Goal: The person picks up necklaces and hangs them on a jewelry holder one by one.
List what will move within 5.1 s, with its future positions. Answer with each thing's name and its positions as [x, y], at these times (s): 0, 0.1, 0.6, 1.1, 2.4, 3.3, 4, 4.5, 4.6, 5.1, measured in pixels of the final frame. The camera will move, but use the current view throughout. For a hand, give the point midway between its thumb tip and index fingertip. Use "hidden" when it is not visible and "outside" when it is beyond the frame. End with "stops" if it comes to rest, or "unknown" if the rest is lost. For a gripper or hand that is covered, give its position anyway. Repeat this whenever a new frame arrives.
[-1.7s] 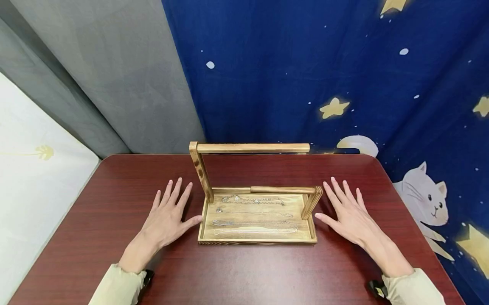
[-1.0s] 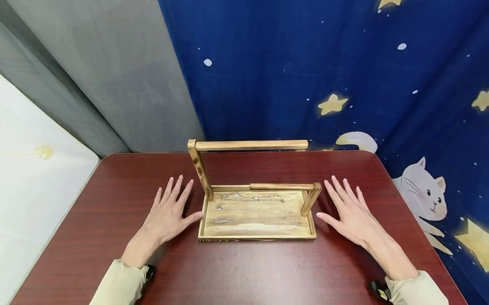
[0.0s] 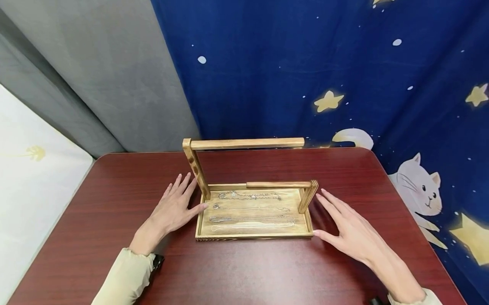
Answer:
right hand: [311, 215] [309, 217] [303, 222] [296, 223] [275, 219] [264, 224] [259, 226] [256, 226] stops

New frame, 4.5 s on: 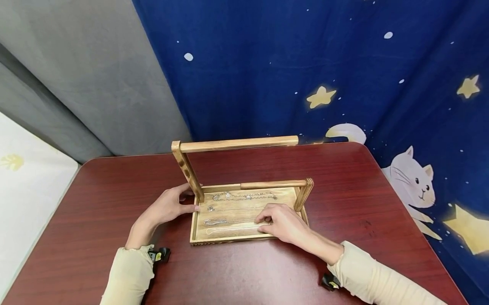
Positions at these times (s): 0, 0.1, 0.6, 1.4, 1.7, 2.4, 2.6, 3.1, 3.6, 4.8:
thin pale gold chain necklace: [247, 226] [247, 226] [247, 226] [247, 226] [246, 226] [246, 226] [247, 227] [249, 226] [251, 224] [257, 223]
right hand: [252, 227] [251, 227] [249, 227] [251, 228] [250, 228] [250, 227] [250, 225] [251, 222] [249, 216] [250, 217]

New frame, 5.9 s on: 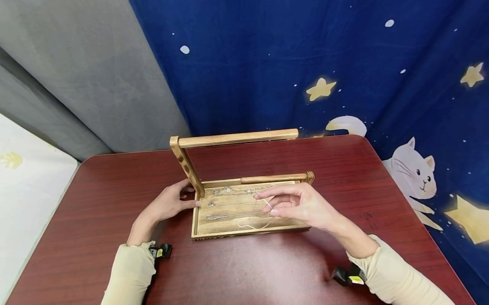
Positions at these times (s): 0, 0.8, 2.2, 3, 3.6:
thin pale gold chain necklace: [264, 216] [283, 206] [322, 180] [323, 160] [307, 149]
right hand: [261, 205] [280, 191] [334, 163] [332, 140] [317, 129]

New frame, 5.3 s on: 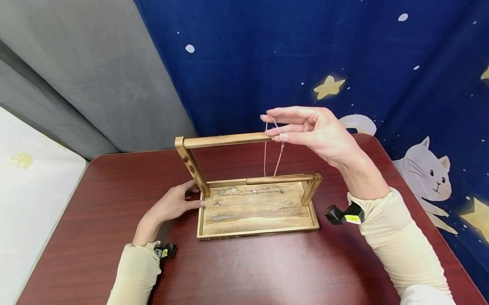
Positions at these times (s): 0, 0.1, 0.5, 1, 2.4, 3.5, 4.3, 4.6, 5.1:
thin pale gold chain necklace: hidden [270, 149] [262, 146] [249, 148] [214, 154] [205, 167] stops

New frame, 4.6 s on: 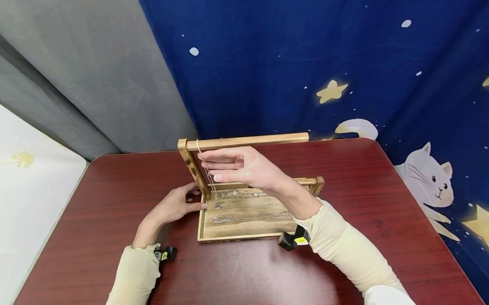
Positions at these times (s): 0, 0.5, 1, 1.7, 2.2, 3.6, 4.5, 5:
right hand: [202, 167] [208, 168] [220, 174] [239, 176] [249, 181] [265, 197] [267, 209] [267, 211]

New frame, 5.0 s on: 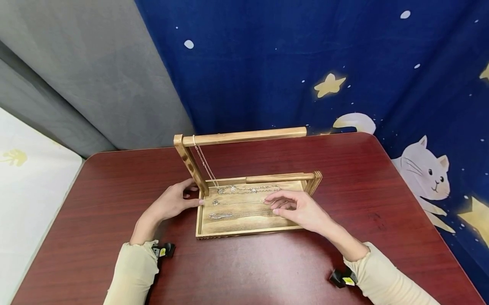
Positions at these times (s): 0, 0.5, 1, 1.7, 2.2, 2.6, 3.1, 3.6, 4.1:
right hand: [265, 206] [263, 207] [260, 207] [258, 209] [256, 211] [256, 214] stops

